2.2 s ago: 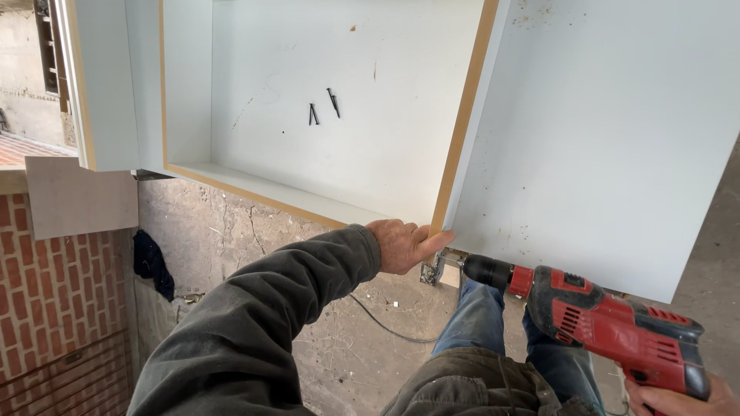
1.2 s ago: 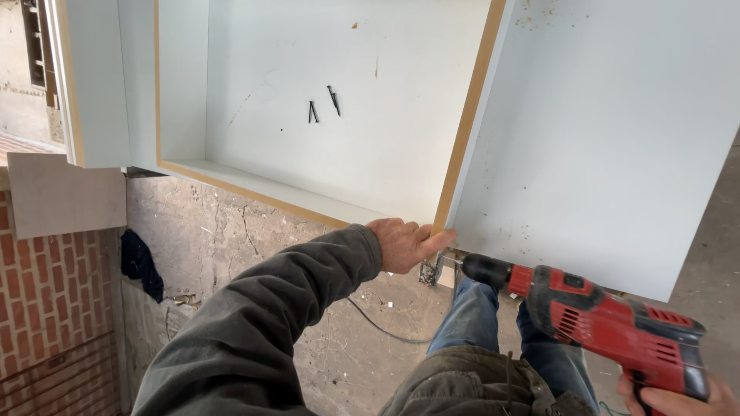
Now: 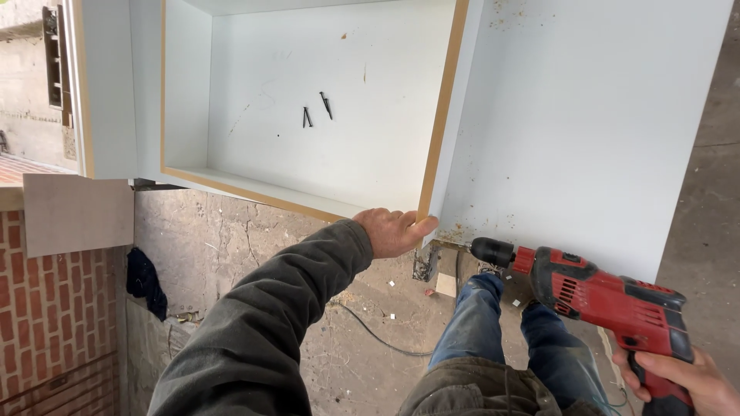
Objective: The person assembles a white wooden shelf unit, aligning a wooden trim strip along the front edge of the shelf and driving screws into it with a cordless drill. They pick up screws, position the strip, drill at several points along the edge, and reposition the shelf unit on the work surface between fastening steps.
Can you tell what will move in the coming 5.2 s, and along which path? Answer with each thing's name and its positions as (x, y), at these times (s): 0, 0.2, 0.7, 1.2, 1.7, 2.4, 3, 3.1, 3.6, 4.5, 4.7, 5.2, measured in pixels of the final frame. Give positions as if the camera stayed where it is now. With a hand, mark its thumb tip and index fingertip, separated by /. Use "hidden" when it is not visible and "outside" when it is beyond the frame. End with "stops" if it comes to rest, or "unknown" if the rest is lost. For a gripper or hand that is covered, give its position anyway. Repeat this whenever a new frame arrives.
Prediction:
red corded drill: (599, 298) (586, 293) (580, 288) (570, 279) (594, 286) (565, 289) (613, 308) (646, 344) (661, 138) (639, 20) stops
left hand: (417, 233)/(433, 219) (417, 234)/(433, 221) (417, 234)/(435, 219) (420, 234)/(439, 215) (416, 233)/(437, 215) (417, 237)/(440, 217) (413, 238)/(436, 218) (407, 250)/(428, 229) (433, 247)/(390, 205) (495, 239)/(469, 219) (488, 252)/(459, 231) (448, 306)/(435, 306)
right hand: (638, 355)/(628, 334) (626, 342)/(617, 325) (616, 339)/(614, 334) (602, 328)/(597, 321) (632, 335)/(623, 324) (595, 334)/(597, 331) (645, 357)/(630, 341) (675, 343)/(659, 322) (671, 198)/(650, 185) (574, 196)/(541, 174) (502, 177)/(480, 175) (454, 158)/(440, 163)

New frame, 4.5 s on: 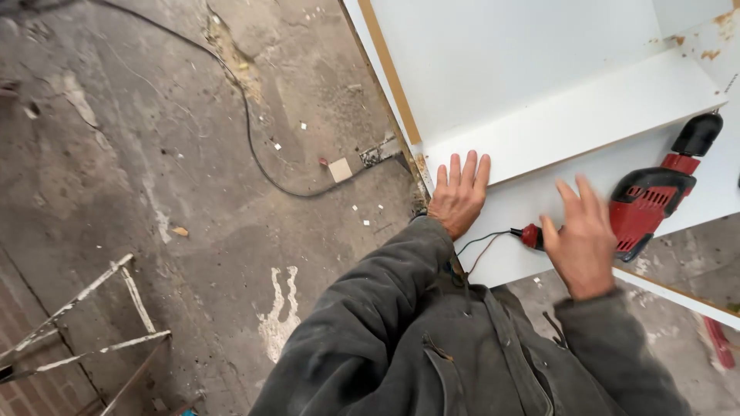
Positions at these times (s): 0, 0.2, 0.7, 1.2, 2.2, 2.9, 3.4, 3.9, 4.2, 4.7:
blue cordless drill: outside outside outside outside outside (606, 292) (531, 341) (509, 312) (497, 314) (488, 350)
black screw: hidden hidden hidden hidden outside outside (575, 143) (607, 148) stops
black screw: hidden hidden hidden hidden outside hidden hidden (537, 192) (516, 205) (514, 257)
left hand: (471, 182)/(482, 154) (464, 182)/(472, 152) (405, 179)/(396, 168) (433, 166)/(420, 159) outside outside (546, 148)/(557, 139) (562, 180)/(567, 180) (531, 202)/(543, 203) (523, 277)/(534, 276)
right hand: (544, 217)/(554, 189) (538, 162)/(536, 145) (539, 112)/(530, 102) (586, 147)/(628, 101) unknown

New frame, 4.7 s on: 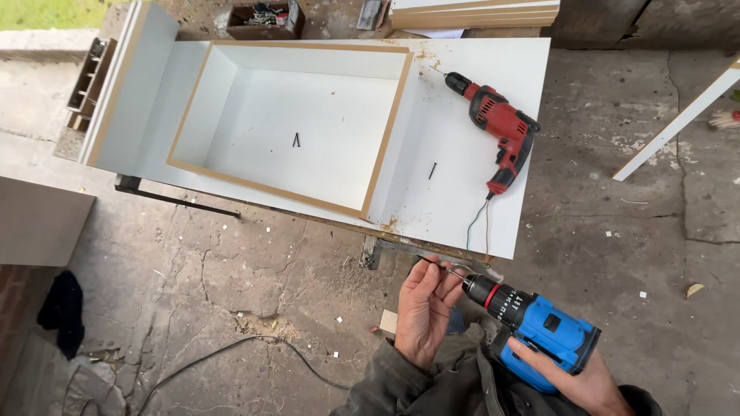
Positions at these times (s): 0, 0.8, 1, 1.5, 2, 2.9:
blue cordless drill: (543, 332) (483, 303) (472, 290) (455, 286) (449, 281) (446, 276)
black screw: (435, 263) (387, 256) (371, 241) (384, 247) stops
left hand: (429, 267)/(437, 259) (385, 276)/(387, 261) (357, 257)/(355, 233) (361, 241)/(378, 213) (358, 241)/(379, 217) (358, 234)/(380, 218)
right hand: (520, 353)/(526, 340) (458, 318)/(470, 320) (451, 305)/(453, 310) (437, 299)/(437, 307) (431, 292)/(434, 300) (424, 287)/(425, 289)

